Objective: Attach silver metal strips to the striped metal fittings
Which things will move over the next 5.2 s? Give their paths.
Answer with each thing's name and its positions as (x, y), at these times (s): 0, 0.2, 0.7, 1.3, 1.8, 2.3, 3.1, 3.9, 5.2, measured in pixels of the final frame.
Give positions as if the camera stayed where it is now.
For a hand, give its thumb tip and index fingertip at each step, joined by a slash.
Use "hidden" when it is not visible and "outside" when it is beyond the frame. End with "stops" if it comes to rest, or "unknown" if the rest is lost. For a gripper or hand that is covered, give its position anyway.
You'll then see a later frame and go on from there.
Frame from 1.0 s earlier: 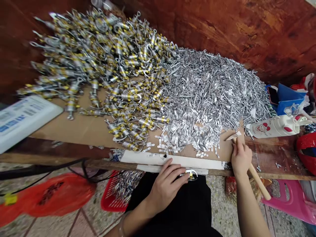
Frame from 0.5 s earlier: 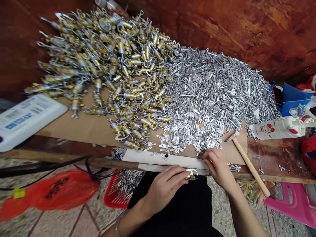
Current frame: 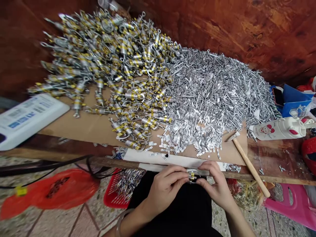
wooden-handled hammer: (248, 163) (248, 163) (248, 163) (248, 163) (248, 163) (249, 163) (226, 201) (252, 168) (252, 167)
yellow-striped metal fitting: (132, 144) (132, 144) (132, 144) (132, 144) (132, 144) (132, 144) (132, 144) (130, 146) (189, 174)
left hand: (186, 177)/(190, 177) (186, 175)/(189, 176) (188, 183)/(191, 176) (186, 178)/(190, 173) (186, 179)/(189, 177) (186, 179)/(188, 178) (187, 178)/(189, 177) (134, 151)/(139, 142) (185, 177)/(189, 177)
right hand: (196, 179)/(198, 173) (198, 178)/(195, 178) (195, 173)/(192, 179) (202, 154)/(200, 156) (194, 172)/(192, 174) (233, 142)/(239, 143) (204, 181)/(199, 172) (238, 146)/(242, 140) (195, 173)/(195, 167)

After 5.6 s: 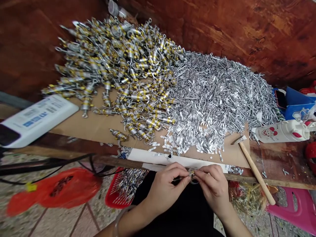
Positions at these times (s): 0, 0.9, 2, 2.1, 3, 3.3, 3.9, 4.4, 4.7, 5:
wooden-handled hammer: (254, 169) (254, 169) (254, 171) (247, 180) (258, 169) (255, 167) stops
yellow-striped metal fitting: (190, 174) (192, 178) (192, 178) (193, 178) (191, 177) (188, 174) (191, 174) (193, 173) (192, 176) (193, 182)
small silver metal strip: hidden hidden hidden hidden hidden hidden (200, 170) (197, 172) (194, 175) hidden
left hand: (188, 174)/(190, 178) (189, 179)/(194, 172) (189, 179)/(192, 178) (189, 179)/(192, 178) (185, 180)/(192, 181) (182, 179)/(189, 178) (185, 178)/(190, 172) (188, 174)/(193, 173) (188, 176)/(194, 176) (189, 179)/(192, 179)
right hand: (198, 176)/(192, 173) (201, 151)/(201, 151) (240, 146)/(242, 147) (235, 154)/(233, 152) (242, 142)/(244, 140) (197, 147)/(198, 149) (201, 167)/(200, 171) (200, 176)/(197, 174) (199, 176)/(195, 175) (199, 179)/(195, 182)

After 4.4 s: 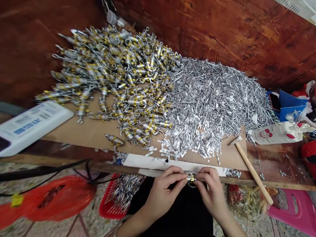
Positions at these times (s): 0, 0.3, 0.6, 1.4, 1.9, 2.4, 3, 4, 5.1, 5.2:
wooden-handled hammer: (252, 169) (252, 169) (252, 169) (252, 169) (252, 169) (243, 182) (235, 206) (248, 166) stops
yellow-striped metal fitting: (190, 178) (189, 180) (190, 187) (188, 184) (188, 182) (189, 182) (189, 183) (188, 180) (189, 185) (189, 185)
left hand: (185, 179)/(190, 177) (186, 181)/(191, 180) (186, 184)/(190, 184) (183, 184)/(190, 179) (183, 185)/(188, 184) (183, 184)/(188, 184) (183, 184)/(189, 183) (184, 182)/(193, 175) (188, 189)/(190, 180) (187, 187)/(191, 179)
right hand: (198, 180)/(195, 179) (196, 180)/(192, 179) (196, 183)/(192, 187) (195, 151)/(194, 152) (191, 175)/(187, 178) (230, 158)/(227, 155) (213, 172)/(209, 171) (194, 182)/(192, 185) (194, 179)/(192, 182) (194, 177)/(194, 177)

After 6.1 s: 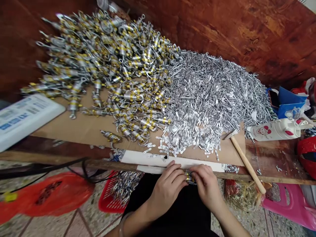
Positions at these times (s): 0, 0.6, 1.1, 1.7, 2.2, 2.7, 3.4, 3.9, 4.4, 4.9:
wooden-handled hammer: (246, 162) (246, 162) (246, 162) (246, 164) (234, 214) (240, 182) (251, 164) stops
yellow-striped metal fitting: hidden hidden hidden hidden hidden hidden hidden (162, 136) (181, 174) (189, 176)
bunch of yellow-striped metal fittings: hidden hidden (137, 126) (137, 126) (137, 126) (137, 126) (132, 122) (138, 131) (139, 137) (139, 137)
small silver metal strip: hidden hidden hidden hidden hidden hidden hidden hidden (196, 154) (192, 174)
left hand: (185, 180)/(188, 179) (186, 179)/(188, 180) (185, 180)/(188, 179) (186, 179)/(188, 180) (185, 179)/(188, 180) (184, 182)/(186, 180) (145, 134)/(149, 125) (163, 139)/(165, 138) (179, 176)/(184, 170) (186, 178)/(191, 176)
right hand: (193, 174)/(187, 173) (223, 148)/(227, 146) (205, 176)/(190, 167) (229, 145)/(237, 140) (211, 187)/(203, 174) (228, 160)/(226, 155) (237, 143)/(238, 138) (204, 148)/(203, 148) (199, 155)/(198, 156) (194, 182)/(189, 183)

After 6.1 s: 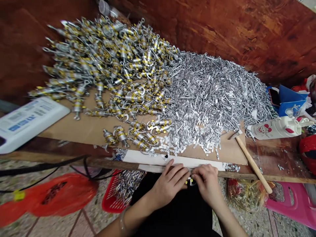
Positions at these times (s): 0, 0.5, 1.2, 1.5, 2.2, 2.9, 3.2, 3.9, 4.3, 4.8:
wooden-handled hammer: (252, 162) (252, 162) (252, 162) (252, 162) (227, 201) (251, 164) stops
yellow-striped metal fitting: (188, 181) (190, 178) (188, 177) (190, 178) (189, 178) (188, 176) (188, 170) (186, 172) (189, 177) (187, 185)
small silver metal strip: hidden hidden hidden hidden hidden hidden hidden (190, 175) (219, 155) (191, 184)
left hand: (187, 183)/(191, 176) (186, 178)/(192, 172) (186, 179)/(189, 179) (186, 179)/(189, 180) (186, 179)/(189, 179) (181, 178)/(188, 176) (182, 173)/(190, 171) (184, 175)/(192, 166) (184, 179)/(189, 179) (182, 184)/(186, 184)
right hand: (194, 174)/(192, 178) (196, 146)/(194, 147) (192, 173)/(190, 173) (222, 150)/(223, 149) (204, 185)/(197, 175) (217, 142)/(218, 138) (204, 143)/(202, 145) (193, 177)/(190, 178) (220, 164)/(217, 161) (194, 187)/(192, 188)

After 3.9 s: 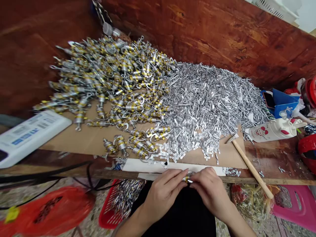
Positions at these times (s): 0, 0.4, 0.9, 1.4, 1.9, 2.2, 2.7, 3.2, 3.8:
yellow-striped metal fitting: (186, 178) (189, 183) (187, 191) (190, 195) (188, 184) stops
small silver metal strip: (190, 181) (217, 159) (192, 190) hidden hidden hidden hidden hidden hidden
left hand: (184, 181)/(191, 172) (184, 185)/(189, 185) (182, 191)/(186, 191) (187, 193)/(191, 195) (185, 186)/(190, 178) (184, 185)/(190, 178) (181, 184)/(189, 177) (182, 185)/(190, 178) (184, 185)/(191, 178)
right hand: (193, 183)/(190, 184) (219, 168)/(217, 165) (194, 193)/(193, 195) (196, 190)/(192, 193) (196, 173)/(195, 174) (192, 152)/(196, 135) (203, 154)/(200, 144) (198, 128)/(194, 128) (189, 127)/(179, 128)

